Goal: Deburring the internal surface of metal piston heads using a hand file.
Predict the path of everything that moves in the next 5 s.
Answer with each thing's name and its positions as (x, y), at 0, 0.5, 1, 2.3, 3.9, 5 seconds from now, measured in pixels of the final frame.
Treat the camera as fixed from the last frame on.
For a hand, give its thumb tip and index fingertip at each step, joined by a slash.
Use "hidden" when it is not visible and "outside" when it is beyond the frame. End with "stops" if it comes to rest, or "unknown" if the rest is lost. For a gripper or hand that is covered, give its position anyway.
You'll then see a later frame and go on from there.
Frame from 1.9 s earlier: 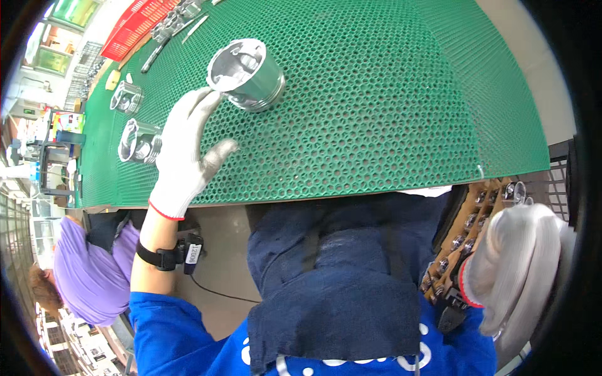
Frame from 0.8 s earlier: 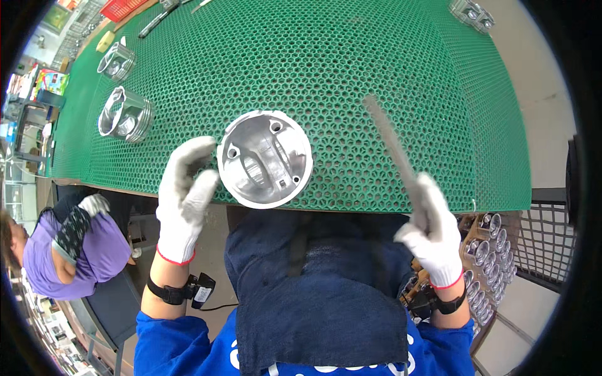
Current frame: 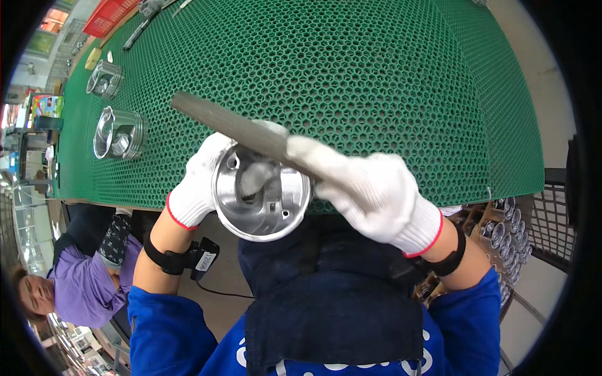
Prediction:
silver metal piston: (261, 188) (262, 195) (253, 183) (272, 181) (278, 167) (87, 133)
flat metal hand file: (259, 139) (313, 208) (366, 120) (266, 151) (394, 87) (394, 87)
silver metal piston: (119, 133) (119, 133) (119, 133) (119, 133) (119, 133) (136, 124)
left hand: (268, 173)/(279, 141) (276, 184)/(282, 146) (253, 168)/(204, 110) (283, 169)/(287, 130) (277, 231)/(284, 211) (133, 138)/(117, 122)
right hand: (336, 205)/(307, 161) (364, 239)/(340, 205) (398, 179)/(386, 133) (332, 210)/(310, 161) (527, 278)/(521, 258) (404, 161)/(394, 145)

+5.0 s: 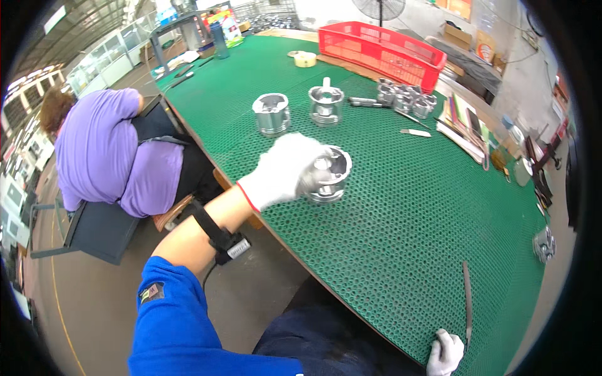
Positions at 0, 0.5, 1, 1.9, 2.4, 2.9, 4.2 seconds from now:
silver metal piston: (326, 174) (276, 146) stops
silver metal piston: hidden hidden (544, 240) (544, 240) (539, 253) (533, 264) hidden
left hand: (321, 182)/(323, 157) (280, 146)/(277, 135) (415, 224)/(450, 194) (431, 235)/(443, 220) (432, 244)/(444, 227) (441, 237)/(447, 222) (451, 256)/(456, 237)
right hand: (436, 341)/(440, 330) (432, 342)/(437, 331) (456, 359)/(461, 345) (557, 242)/(560, 244) unknown

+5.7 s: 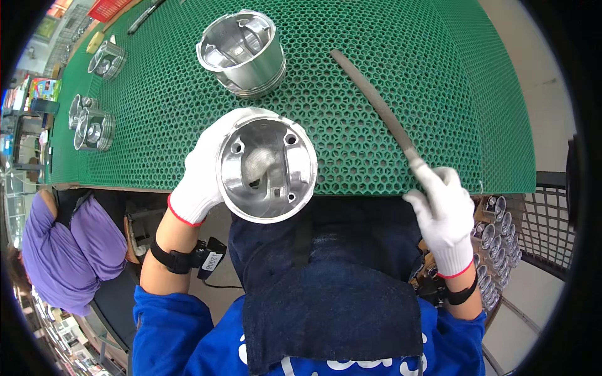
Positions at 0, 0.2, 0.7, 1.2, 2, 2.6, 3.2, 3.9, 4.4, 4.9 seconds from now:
flat metal hand file: (381, 108) (379, 109) (367, 146) (302, 177) (378, 107) (364, 207) (265, 118) (399, 71) (413, 78) (397, 79)
silver metal piston: (267, 168) (264, 169) (269, 168) (264, 169) (251, 165) (284, 158) (279, 172) (291, 174) (296, 171) (105, 90)
left hand: (271, 164)/(264, 119) (232, 138)/(253, 117) (240, 148)/(252, 119) (239, 136)/(263, 118) (259, 154)/(223, 89) (257, 151)/(241, 102) (299, 158)/(302, 119) (255, 158)/(272, 114) (273, 204)/(288, 188) (129, 96)/(122, 88)
right hand: (408, 197)/(416, 162) (397, 171)/(408, 127) (399, 226)/(401, 180) (358, 227)/(340, 187) (410, 183)/(402, 140) (399, 249)/(394, 212) (349, 189)/(326, 137) (431, 144)/(416, 106) (429, 143)/(426, 107) (418, 145)/(414, 106)

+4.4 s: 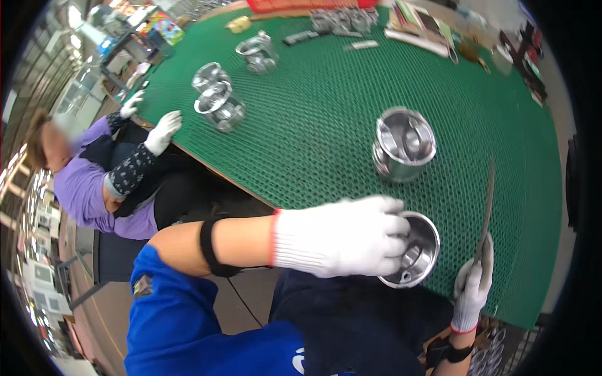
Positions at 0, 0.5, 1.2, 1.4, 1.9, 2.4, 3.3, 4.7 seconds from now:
flat metal hand file: (488, 211) (480, 209) (469, 205) (453, 204) (453, 204) (440, 212) (370, 213) (441, 234)
silver metal piston: (407, 249) (253, 83) (252, 88) stops
silver metal piston: (404, 144) (404, 144) (381, 224) (374, 223) (374, 223) (383, 227) (376, 228) (393, 228)
left hand: (375, 263)/(390, 257) (271, 102)/(266, 91) (362, 261)/(377, 240) (353, 260)/(344, 168) (339, 306)/(338, 163) (350, 222)/(365, 185) (376, 221)/(386, 192) (363, 271)/(355, 181)
right hand: (478, 262)/(486, 234) (470, 261)/(478, 230) (457, 261)/(469, 230) (458, 247)/(483, 207) (349, 287)/(367, 171) (444, 249)/(454, 233) (398, 282)/(402, 243) (442, 297)/(454, 263)

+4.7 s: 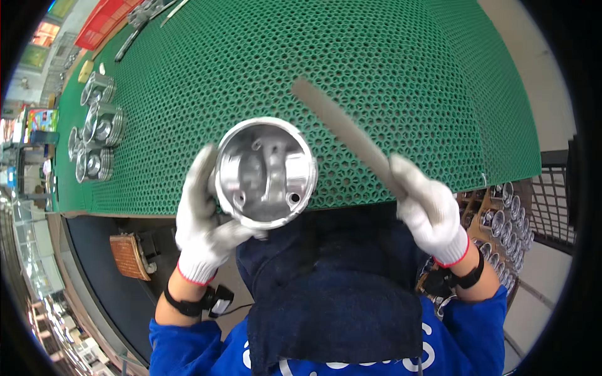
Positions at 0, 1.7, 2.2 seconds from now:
flat metal hand file: (350, 137) (355, 80) (355, 80)
silver metal piston: (266, 173) (271, 177) (91, 214)
left hand: (270, 235)/(206, 148) (248, 210)/(266, 191) (103, 205)/(91, 204)

